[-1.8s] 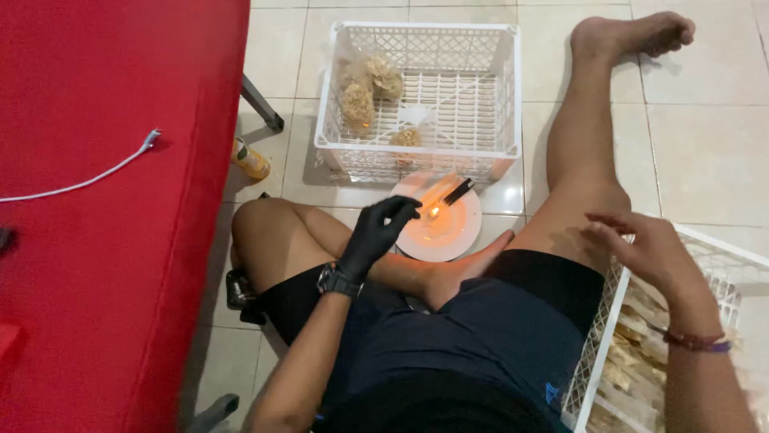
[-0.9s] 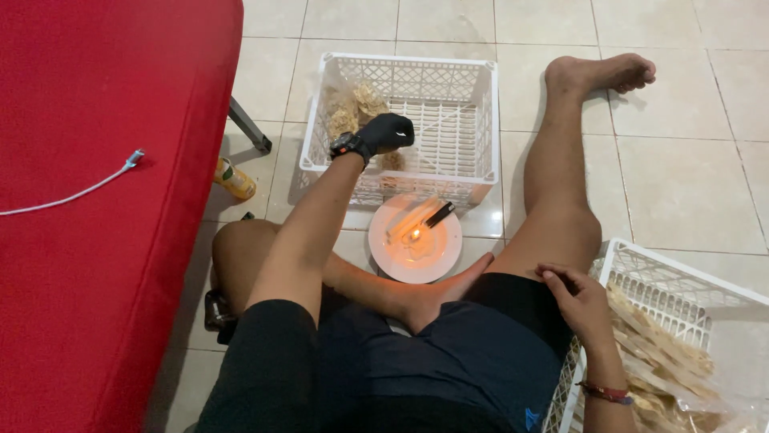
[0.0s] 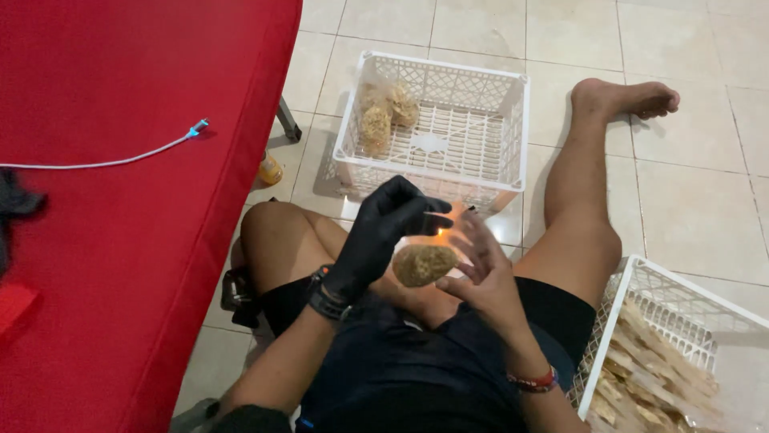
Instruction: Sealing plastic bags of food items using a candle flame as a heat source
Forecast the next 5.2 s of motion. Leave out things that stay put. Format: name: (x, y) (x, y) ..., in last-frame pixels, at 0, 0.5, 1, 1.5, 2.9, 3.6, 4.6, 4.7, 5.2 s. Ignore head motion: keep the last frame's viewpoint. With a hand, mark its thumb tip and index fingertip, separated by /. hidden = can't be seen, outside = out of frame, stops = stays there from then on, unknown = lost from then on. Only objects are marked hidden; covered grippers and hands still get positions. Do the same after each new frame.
clear plastic bag of round crackers: (424, 262) (449, 297) (450, 310) (437, 298) (437, 291) (440, 286) stops
left hand: (429, 198)/(427, 201) (460, 318)/(444, 277) (442, 300)/(441, 276) (431, 268)/(429, 264) (427, 261)/(434, 260) (435, 261)/(425, 238) (438, 255)/(439, 250) stops
right hand: (434, 284)/(472, 215) (454, 284)/(458, 293) (470, 277)/(457, 275) (468, 270)/(465, 261) (467, 271)/(458, 265) (461, 268)/(456, 259) (457, 273)/(463, 242) (457, 267)/(455, 251) (466, 267)/(459, 256)

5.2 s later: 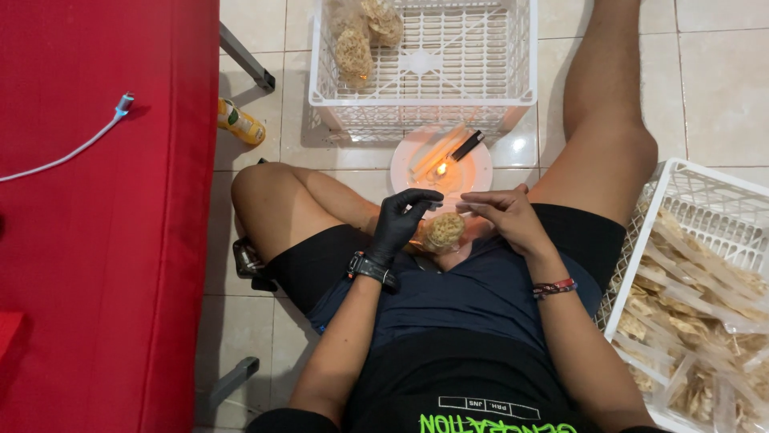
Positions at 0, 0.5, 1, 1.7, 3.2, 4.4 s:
right hand: (470, 208)/(462, 197) (471, 211)/(465, 198) (467, 208)/(465, 186) (460, 207)/(458, 185) (464, 201)/(467, 171) (463, 202)/(460, 195)

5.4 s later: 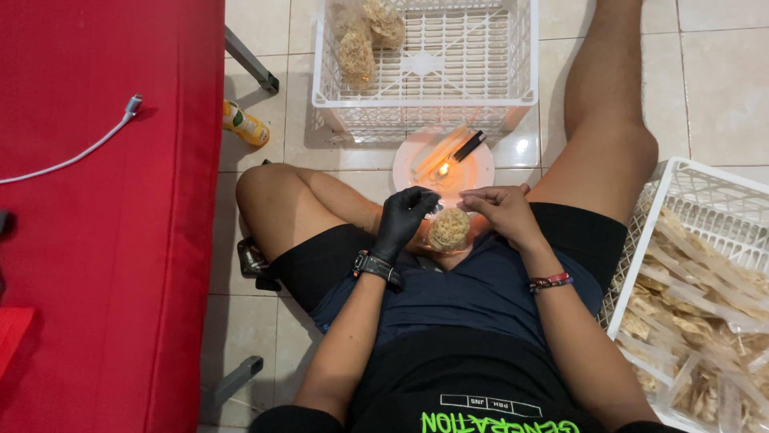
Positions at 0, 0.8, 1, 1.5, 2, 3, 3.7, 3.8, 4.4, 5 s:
clear plastic bag of round crackers: (448, 229) (446, 232) (446, 231) (446, 226) (447, 225) (444, 222) (451, 223) (452, 223) (442, 215) (440, 213)
left hand: (438, 197)/(437, 194) (435, 195)/(436, 189) (435, 195)/(436, 188) (429, 197)/(437, 190) (432, 199)/(432, 193) (436, 197)/(434, 195) (431, 200)/(429, 202) (428, 202)/(428, 203) (411, 186)/(411, 193) (419, 187)/(421, 191)
right hand: (465, 200)/(460, 194) (466, 203)/(462, 190) (466, 206)/(460, 191) (471, 204)/(463, 192) (474, 207)/(463, 197) (459, 205)/(460, 200) (466, 193)/(467, 191) (466, 192)/(466, 192) (456, 183)/(456, 186) (457, 185)/(457, 187)

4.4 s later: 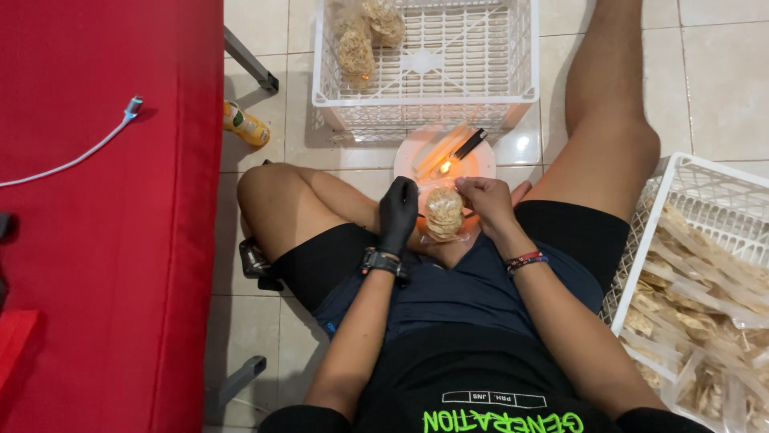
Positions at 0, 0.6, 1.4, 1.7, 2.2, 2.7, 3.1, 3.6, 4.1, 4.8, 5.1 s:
clear plastic bag of round crackers: (443, 212) (442, 210) (425, 209) (420, 201) (419, 204) (422, 202) (426, 202) (424, 204) (430, 203) (441, 203) (444, 203)
left hand: (412, 183)/(413, 190) (420, 184)/(422, 188) (403, 180)/(403, 183) (400, 170)/(400, 172) (395, 179)/(397, 183) (400, 177)/(399, 180) (403, 176)/(402, 178) (401, 179)/(401, 182) (408, 177)/(408, 180) (418, 177)/(419, 181) (422, 176)/(422, 180)
right hand: (458, 180)/(458, 182) (459, 182)/(459, 183) (447, 183)/(448, 185) (442, 179)/(443, 183) (436, 176)/(438, 182) (441, 176)/(443, 179) (443, 176)/(447, 179) (441, 176)/(444, 180) (450, 177)/(452, 179) (462, 174)/(464, 177) (465, 175)/(467, 177)

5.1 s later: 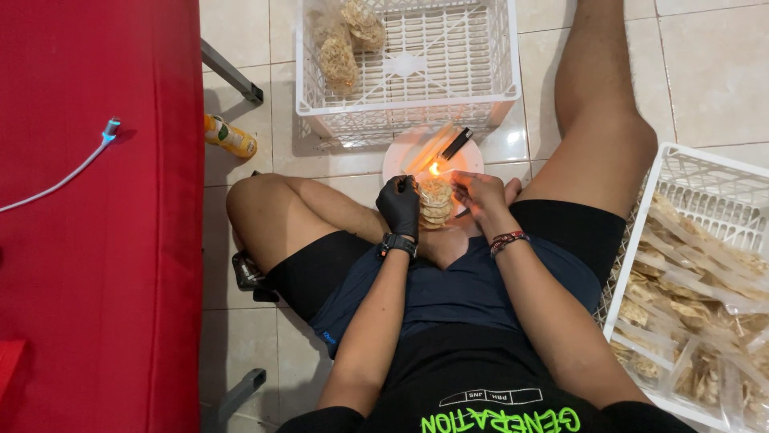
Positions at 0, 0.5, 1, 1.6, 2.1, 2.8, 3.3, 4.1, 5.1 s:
clear plastic bag of round crackers: (434, 202) (444, 201) (453, 199) (456, 199) (448, 200) (432, 200) (425, 201) (432, 214) (433, 220)
left hand: (410, 177)/(410, 181) (420, 176)/(419, 180) (428, 174)/(428, 181) (434, 173)/(430, 180) (422, 176)/(422, 180) (408, 175)/(409, 180) (400, 176)/(401, 181) (405, 217)/(385, 194) (423, 206)/(421, 208)
right hand: (453, 173)/(455, 175) (462, 171)/(465, 174) (473, 169)/(475, 171) (475, 169)/(479, 170) (468, 169)/(471, 170) (450, 170)/(454, 171) (442, 171)/(445, 173) (445, 189)/(447, 185) (444, 199)/(445, 196)

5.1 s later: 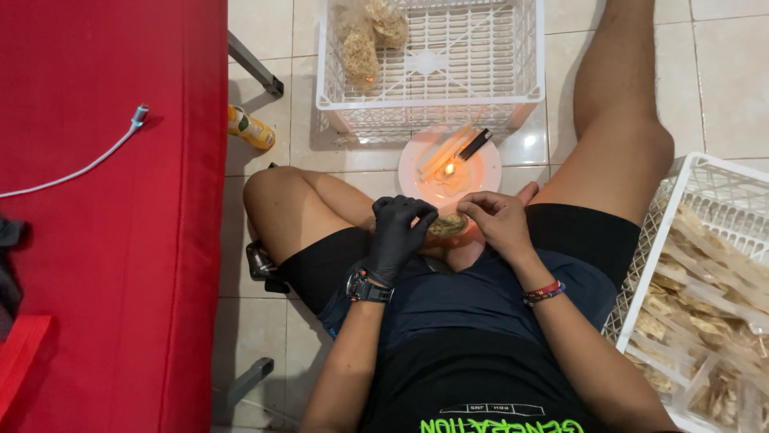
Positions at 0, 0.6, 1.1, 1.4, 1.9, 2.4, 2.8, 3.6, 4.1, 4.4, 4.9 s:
clear plastic bag of round crackers: (446, 225) (456, 223) (457, 223) (455, 222) (452, 220) (435, 215) (447, 255) (458, 221) (444, 208) stops
left hand: (437, 210)/(435, 212) (452, 212)/(446, 212) (459, 205)/(456, 202) (459, 206)/(455, 202) (430, 211)/(427, 207) (431, 235)/(429, 230) (431, 253)/(436, 244) (448, 209)/(446, 205) (433, 183)/(429, 180) (434, 178)/(431, 175) (435, 182)/(433, 183)
right hand: (459, 204)/(460, 201) (461, 211)/(460, 207) (460, 211)/(460, 207) (462, 210)/(460, 209) (469, 201)/(470, 198) (462, 227)/(467, 201) (449, 238)/(450, 242) (469, 211)/(468, 204) (455, 186)/(456, 186) (462, 186)/(464, 184) (464, 191)/(468, 193)

